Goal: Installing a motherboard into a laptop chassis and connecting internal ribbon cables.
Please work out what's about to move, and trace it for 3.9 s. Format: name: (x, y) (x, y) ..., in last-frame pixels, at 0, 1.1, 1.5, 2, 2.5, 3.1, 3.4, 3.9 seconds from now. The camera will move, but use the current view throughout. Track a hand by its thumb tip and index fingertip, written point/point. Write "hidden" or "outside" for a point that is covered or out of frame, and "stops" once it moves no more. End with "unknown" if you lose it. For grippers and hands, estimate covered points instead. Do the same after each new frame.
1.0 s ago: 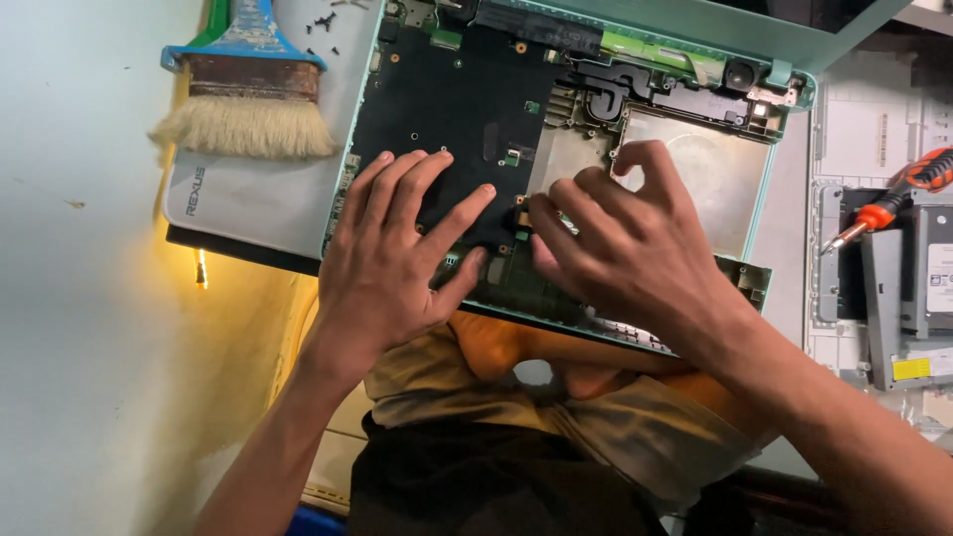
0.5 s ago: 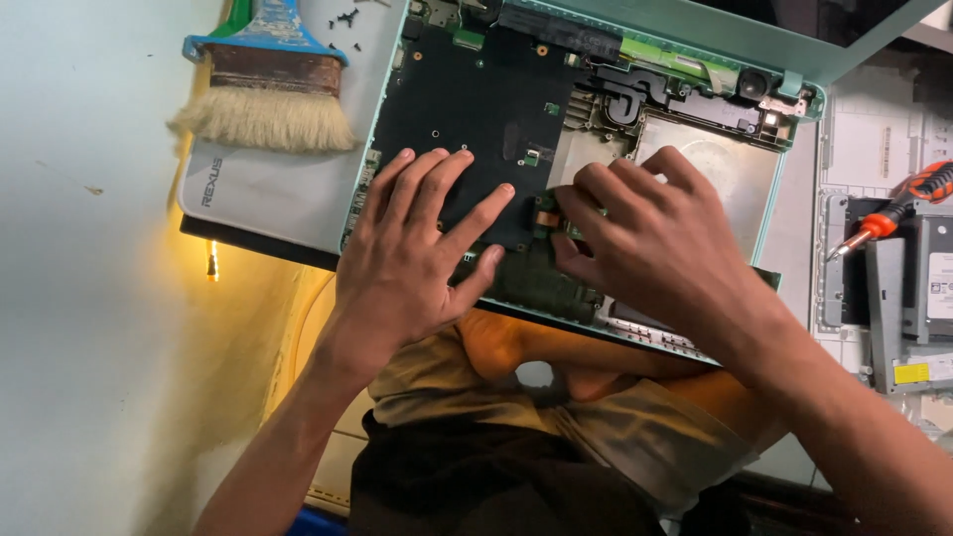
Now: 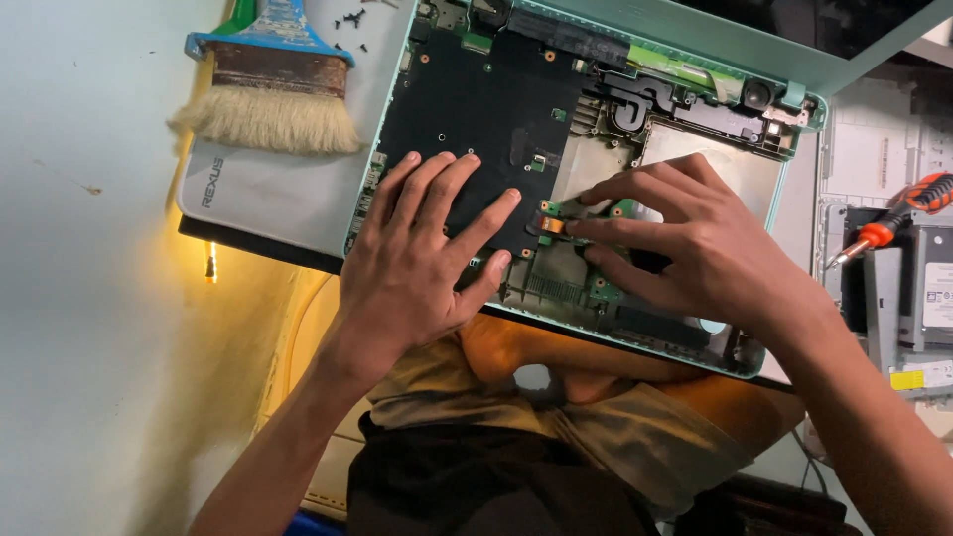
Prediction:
left hand: (502, 248)/(511, 186) (542, 278)/(564, 228) (544, 275)/(562, 228) (570, 291)/(573, 228) (581, 302)/(605, 233) (569, 298)/(568, 239) (546, 309)/(579, 238) (587, 300)/(605, 221)
right hand: (598, 257)/(579, 239) (616, 300)/(615, 209) (615, 302)/(611, 224) (654, 259)/(628, 205) (676, 239)/(654, 185) (655, 247)/(639, 190) (657, 243)/(641, 189) (663, 263)/(647, 204)

